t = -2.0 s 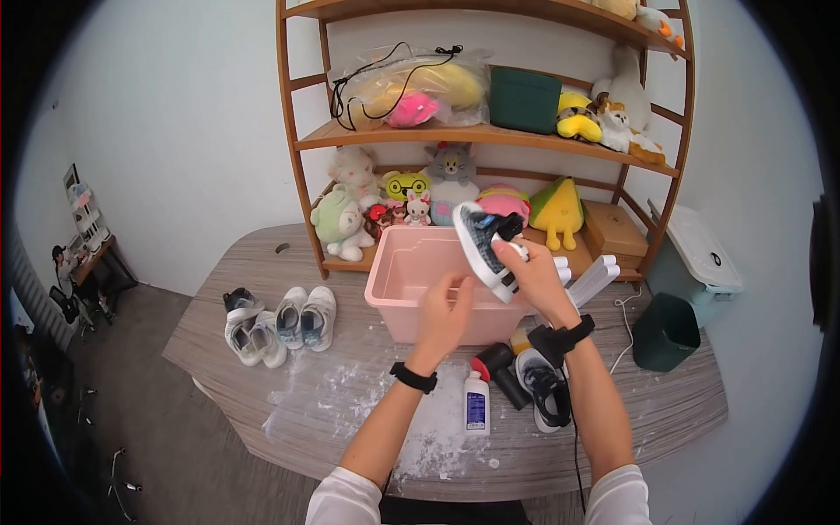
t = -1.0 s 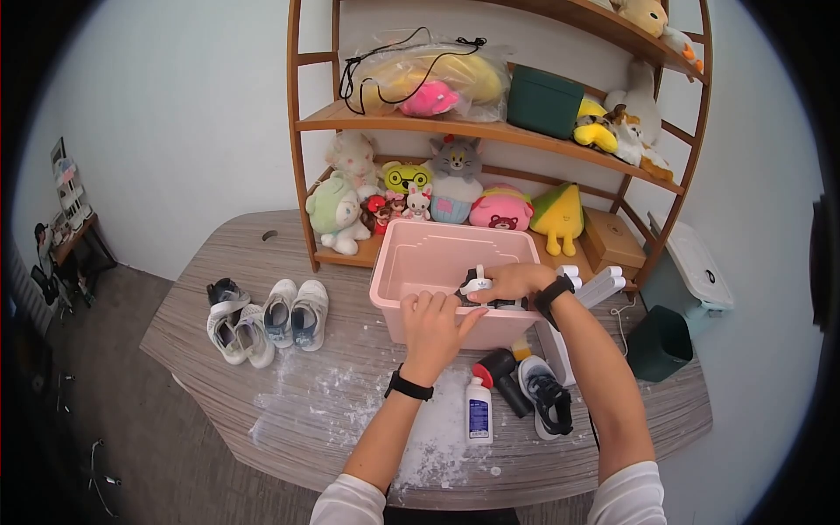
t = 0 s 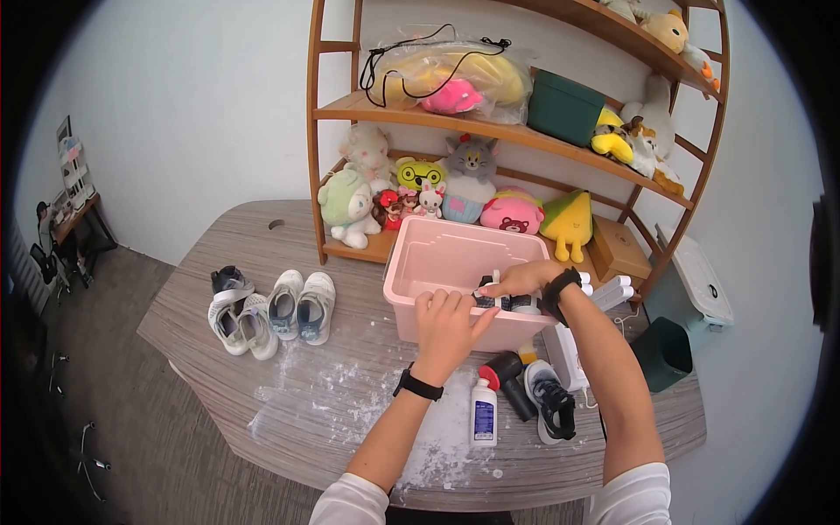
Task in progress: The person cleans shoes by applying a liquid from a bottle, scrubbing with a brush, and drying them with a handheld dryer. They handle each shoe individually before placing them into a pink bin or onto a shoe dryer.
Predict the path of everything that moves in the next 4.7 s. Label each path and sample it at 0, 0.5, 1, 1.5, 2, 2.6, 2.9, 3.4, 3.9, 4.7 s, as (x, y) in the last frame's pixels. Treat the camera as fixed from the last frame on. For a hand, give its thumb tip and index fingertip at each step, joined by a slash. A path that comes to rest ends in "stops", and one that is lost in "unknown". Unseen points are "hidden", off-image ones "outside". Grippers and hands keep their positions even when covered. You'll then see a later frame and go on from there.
dark gray sneaker with white sole: (550, 400) (550, 400) (550, 400) (546, 400) (550, 400) (585, 367) (621, 316) (588, 269) (587, 281) (586, 282)
left hand: (492, 311)/(472, 307) (488, 309)/(473, 305) (484, 308)/(473, 307) (497, 350)/(493, 350) (437, 372)/(434, 372) (438, 375)/(434, 374) (437, 375)/(434, 373) (439, 377)/(435, 376) (431, 371)/(427, 370) (268, 310)/(254, 295)
right hand: (477, 293)/(496, 296) (484, 296)/(498, 292) (564, 303)/(576, 296) (560, 418)/(567, 404) (564, 412)/(563, 390) (612, 388)/(584, 367) (640, 334)/(640, 310) (573, 295)/(604, 272) (569, 313)/(598, 298) (583, 347)/(600, 331)

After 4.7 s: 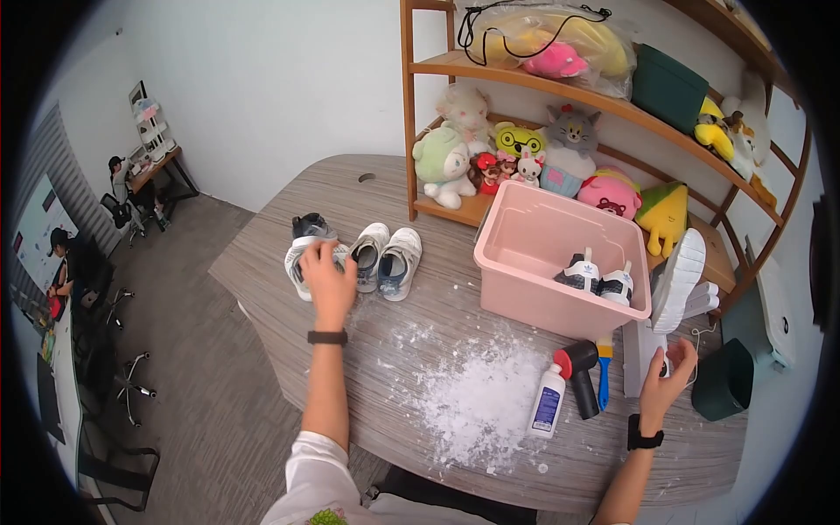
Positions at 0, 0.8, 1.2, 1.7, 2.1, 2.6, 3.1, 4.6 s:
dark gray sneaker with white sole: (310, 238) (330, 218) (500, 363) (516, 362) (520, 363) (525, 360) (539, 372) (541, 382)
left hand: (348, 259)/(335, 244) (325, 243)/(291, 222) (461, 385)/(450, 341) (487, 381)/(486, 344) (489, 384)/(488, 366) (489, 378)/(494, 372) (504, 397)/(508, 395) (497, 388)/(498, 394)
right hand: (661, 352)/(680, 338) (647, 367)/(662, 353) (631, 374)/(638, 367) (594, 385)/(599, 375) (591, 384)/(596, 373) (576, 387)/(587, 378) (540, 399)/(554, 396) (553, 407)/(557, 404)

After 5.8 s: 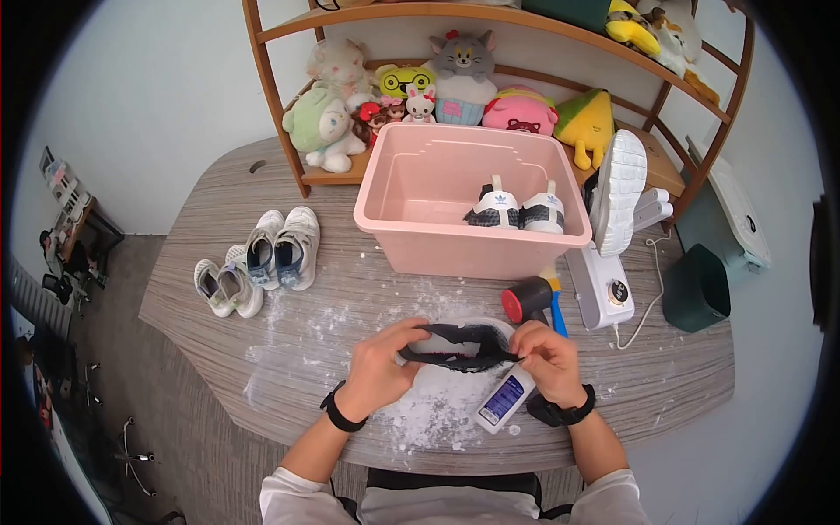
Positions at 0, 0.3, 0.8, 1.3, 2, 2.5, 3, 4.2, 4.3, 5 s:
dark gray sneaker with white sole: (458, 345) (459, 337) (470, 339) (462, 332) (456, 335) (454, 330) (452, 332) (448, 324) (448, 323) (454, 334)
brush with blue handle: (555, 302) (555, 302) (555, 302) (555, 302) (555, 302) (555, 302) (557, 303) (596, 275) (600, 275) (559, 324)
left hand: (415, 360)/(423, 337) (416, 354)/(434, 345) (426, 360)/(444, 349) (427, 363)/(437, 342) (434, 359)/(417, 320) (429, 355)/(413, 315) (419, 355)/(421, 321) (426, 355)/(410, 314) (427, 355)/(410, 315) (422, 361)/(423, 329)
right hand: (516, 362)/(519, 356) (504, 352)/(505, 347) (500, 351)/(502, 355) (504, 351)/(499, 344) (515, 349)/(511, 330) (525, 340)/(523, 332) (558, 318)/(566, 302) (599, 308)/(616, 292) (604, 308)/(621, 293) (601, 313)/(589, 319)

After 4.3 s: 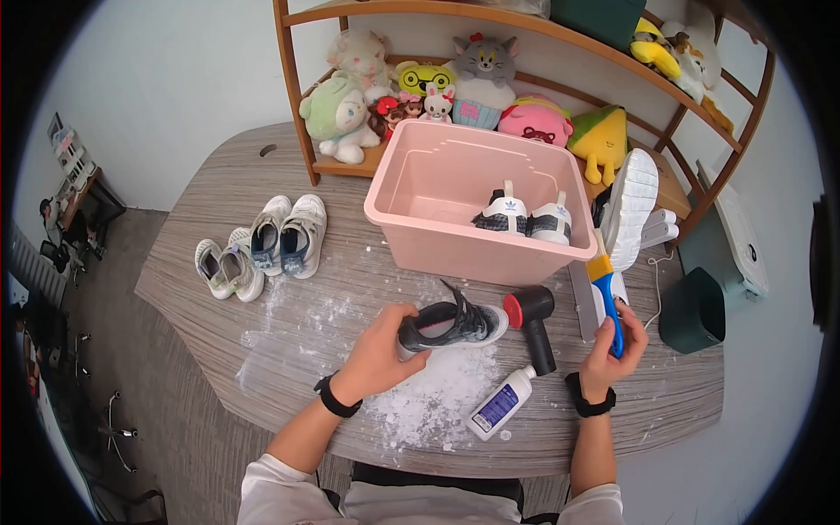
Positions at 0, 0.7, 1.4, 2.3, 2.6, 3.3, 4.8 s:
brush with blue handle: (605, 289) (557, 333) (516, 348) (544, 334) (541, 332) (544, 337) (525, 349)
left hand: (426, 354)/(414, 313) (421, 359)/(426, 328) (419, 359)/(420, 342) (417, 357)/(420, 344) (418, 358)/(421, 346) (426, 357)/(421, 317) (434, 373)/(430, 323)
right hand: (604, 322)/(623, 308) (603, 326)/(589, 332) (523, 341)/(525, 339) (547, 325)/(550, 327) (540, 322)/(544, 324) (544, 334)/(551, 330) (525, 355)/(528, 342)

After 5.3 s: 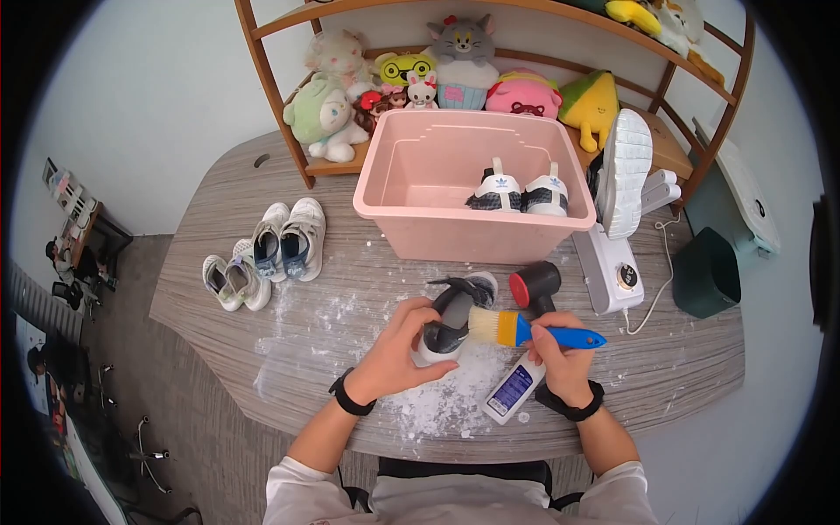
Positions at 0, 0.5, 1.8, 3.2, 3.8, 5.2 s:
dark gray sneaker with white sole: (451, 314) (452, 313) (456, 325) (462, 330) (449, 324) (431, 306)
brush with blue handle: (530, 332) (552, 309) (535, 319) (491, 372) (528, 329) (501, 325)
left hand: (452, 367)/(440, 318) (436, 359)/(423, 310) (437, 359)/(432, 298) (439, 367)/(446, 315) (437, 353)/(430, 302) (393, 302)/(392, 296)
right hand: (533, 334)/(534, 328) (554, 307)/(556, 303) (542, 315)/(543, 312) (494, 382)/(496, 366) (528, 332)/(532, 323) (515, 344)/(501, 326)

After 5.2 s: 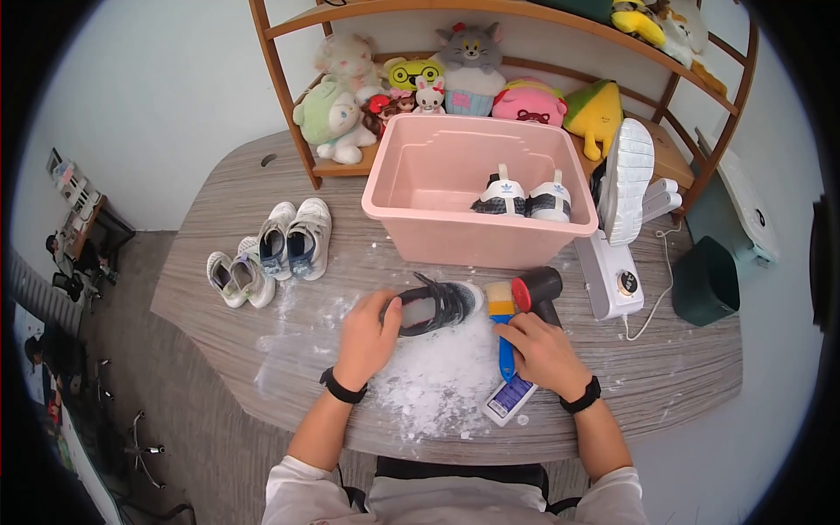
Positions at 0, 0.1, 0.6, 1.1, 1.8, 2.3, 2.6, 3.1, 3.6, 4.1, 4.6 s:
dark gray sneaker with white sole: (434, 307) (433, 308) (435, 309) (439, 306) (453, 336) (454, 339) (452, 336) stops
white bottle with blue label: (513, 394) (513, 394) (513, 394) (503, 388) (565, 301) (556, 305) (541, 331) (543, 329) (532, 342) (525, 343) (509, 364)
left hand: (397, 302)/(396, 296) (395, 303)/(393, 299) (405, 307)/(398, 304) (425, 342)/(416, 329) (437, 355)/(415, 348) (437, 356)/(411, 350) (439, 351)/(413, 347) (440, 350)/(414, 347) (441, 353)/(413, 348) (438, 360)/(424, 342) (439, 366)/(435, 340)
right hand: (516, 347)/(502, 329) (512, 348)/(498, 331) (510, 350)/(497, 335) (519, 398)/(498, 380) (552, 311)/(564, 287) (550, 313)/(552, 301) (528, 340)/(543, 312) (525, 342)/(539, 311) (518, 353)/(528, 323) (513, 352)/(527, 321) (500, 370)/(509, 342)

